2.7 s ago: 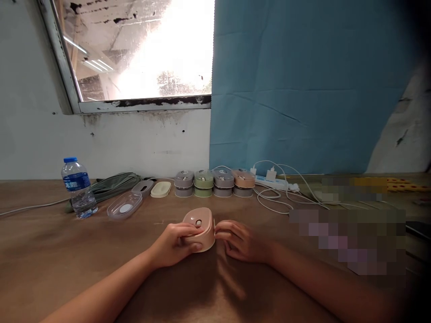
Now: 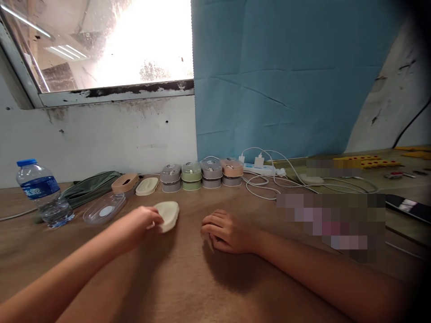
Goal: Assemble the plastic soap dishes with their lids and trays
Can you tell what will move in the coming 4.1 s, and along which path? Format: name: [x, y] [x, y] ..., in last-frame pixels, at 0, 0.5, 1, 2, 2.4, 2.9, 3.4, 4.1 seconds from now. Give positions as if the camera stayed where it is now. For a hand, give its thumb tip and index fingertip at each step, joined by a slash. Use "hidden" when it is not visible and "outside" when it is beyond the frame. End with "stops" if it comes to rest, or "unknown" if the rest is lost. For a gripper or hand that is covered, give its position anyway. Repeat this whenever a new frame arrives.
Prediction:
cream soap tray: [166, 215] [156, 195] [150, 183] [146, 184] stops
gray slotted soap dish: [171, 175] [171, 175] [171, 175] [179, 223] [183, 229] stops
clear soap dish lid: [171, 170] [171, 170] [171, 170] [180, 214] [185, 218] [165, 209] [168, 209] [109, 201]

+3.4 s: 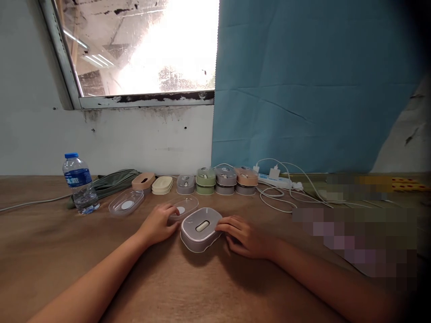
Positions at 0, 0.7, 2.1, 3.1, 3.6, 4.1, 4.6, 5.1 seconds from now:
gray slotted soap dish: [201, 229] [201, 229] [201, 229] [200, 223] [195, 211] [147, 167] [148, 177] [145, 176]
clear soap dish lid: [182, 209] [128, 196] [130, 200] stops
left hand: [178, 220]/[179, 218] [133, 194]/[133, 193] [147, 203]/[146, 193] [202, 240]/[208, 224] [191, 219]/[193, 207] [152, 174]/[148, 169] [151, 181]/[148, 177] [183, 206]/[188, 200]
right hand: [229, 236]/[214, 230] [230, 237]/[215, 230] [229, 237]/[214, 230] [229, 239]/[214, 233] [228, 240]/[217, 239] stops

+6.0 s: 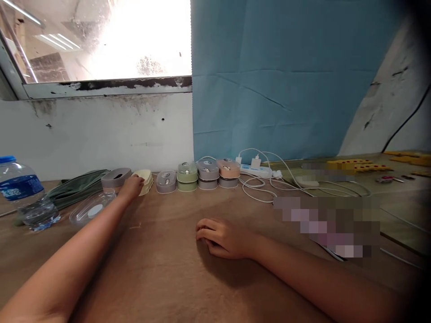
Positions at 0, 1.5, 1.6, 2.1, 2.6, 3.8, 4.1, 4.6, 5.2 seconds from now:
gray slotted soap dish: [166, 183] [166, 183] [166, 183] [168, 182] [163, 202] [179, 244] stops
clear soap dish lid: [166, 178] [166, 178] [166, 178] [168, 176] [163, 196] [151, 216] [149, 217] [86, 195] [77, 211]
left hand: [143, 182]/[145, 182] [159, 205]/[162, 195] [159, 205]/[162, 195] [171, 190]/[166, 175] [166, 214]/[164, 198] [142, 214]/[141, 210] [147, 227]/[152, 228] [103, 201]/[106, 197] [142, 223]/[144, 204]

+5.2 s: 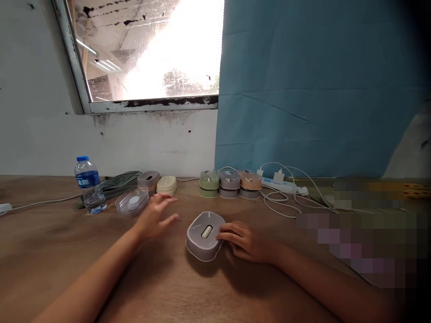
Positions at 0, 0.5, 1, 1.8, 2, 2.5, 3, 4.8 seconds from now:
gray slotted soap dish: [205, 236] [202, 225] [201, 222] [203, 225] [203, 224] [199, 219] [206, 217] [221, 225]
cream soap tray: [205, 241] [205, 234] [204, 230] [206, 234] [206, 233] [206, 237] [207, 243] [169, 180]
left hand: [176, 217]/[177, 202] [206, 247]/[210, 228] [201, 236]/[206, 226] [203, 243]/[207, 227] [203, 243]/[207, 228] [200, 230]/[204, 221] [202, 245]/[211, 229] [167, 185]/[167, 186]
right hand: [232, 243]/[217, 237] [232, 243]/[215, 233] [232, 243]/[214, 232] [232, 243]/[216, 234] [233, 244]/[216, 234] [231, 245]/[217, 240] [232, 240]/[217, 230] [234, 235]/[226, 231]

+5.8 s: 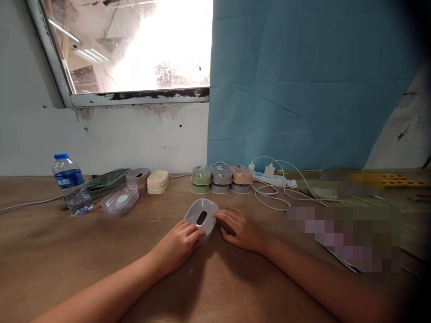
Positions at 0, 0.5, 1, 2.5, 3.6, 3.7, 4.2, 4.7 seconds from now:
gray slotted soap dish: [201, 218] [148, 201] [145, 201] [143, 205] stops
green slotted soap dish: [201, 177] [201, 177] [201, 177] [186, 181] [207, 233] [208, 234] [215, 239] [215, 239]
clear soap dish lid: [201, 170] [201, 170] [201, 170] [186, 175] [207, 225] [208, 225] [221, 207] [207, 209]
left hand: [198, 241]/[205, 236] [148, 212]/[154, 210] [146, 213]/[153, 205] [177, 215]/[178, 213] [192, 247]/[192, 214] [194, 248]/[193, 215] [193, 241]/[201, 217] [190, 233]/[204, 232]
right hand: [224, 227]/[214, 216] [226, 223]/[222, 224] [226, 226]/[222, 227] [196, 189]/[187, 181] [222, 243]/[216, 217] [220, 244]/[214, 212] [241, 206]/[230, 201] [236, 203]/[232, 201]

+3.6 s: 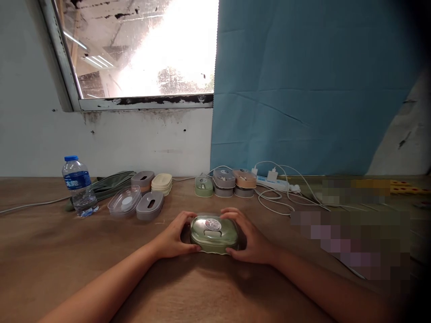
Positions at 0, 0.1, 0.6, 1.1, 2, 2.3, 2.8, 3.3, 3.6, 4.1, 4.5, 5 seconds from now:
green slotted soap dish: [214, 237] [215, 237] [222, 242] [222, 242] [222, 242] [222, 242] [223, 241] [194, 205] [158, 193] [152, 198] [152, 200] [151, 202]
clear soap dish lid: [214, 229] [215, 229] [228, 211] [215, 213] [127, 199] stops
cream soap tray: hidden hidden [222, 248] [222, 248] [223, 248] [223, 248] [224, 248] [213, 238] [213, 238] [212, 238] [215, 242] [214, 243]
left hand: [199, 250]/[199, 218] [201, 251]/[200, 218] [200, 245]/[208, 220] [197, 236]/[211, 235] [124, 202]/[129, 203] [122, 203]/[127, 200] [209, 267]/[222, 246] [196, 214]/[195, 211] [164, 204]/[162, 198] [158, 205]/[156, 200] [156, 211]/[155, 202] [197, 261]/[205, 256]
right hand: [228, 247]/[222, 221] [227, 248]/[220, 215] [248, 209]/[236, 205] [242, 207]/[238, 205] [233, 236]/[226, 221] [234, 253]/[223, 221] [236, 267]/[221, 219] [230, 252]/[226, 206] [230, 253]/[223, 213] [229, 253]/[220, 219] [244, 248]/[227, 240] [240, 242]/[231, 242]

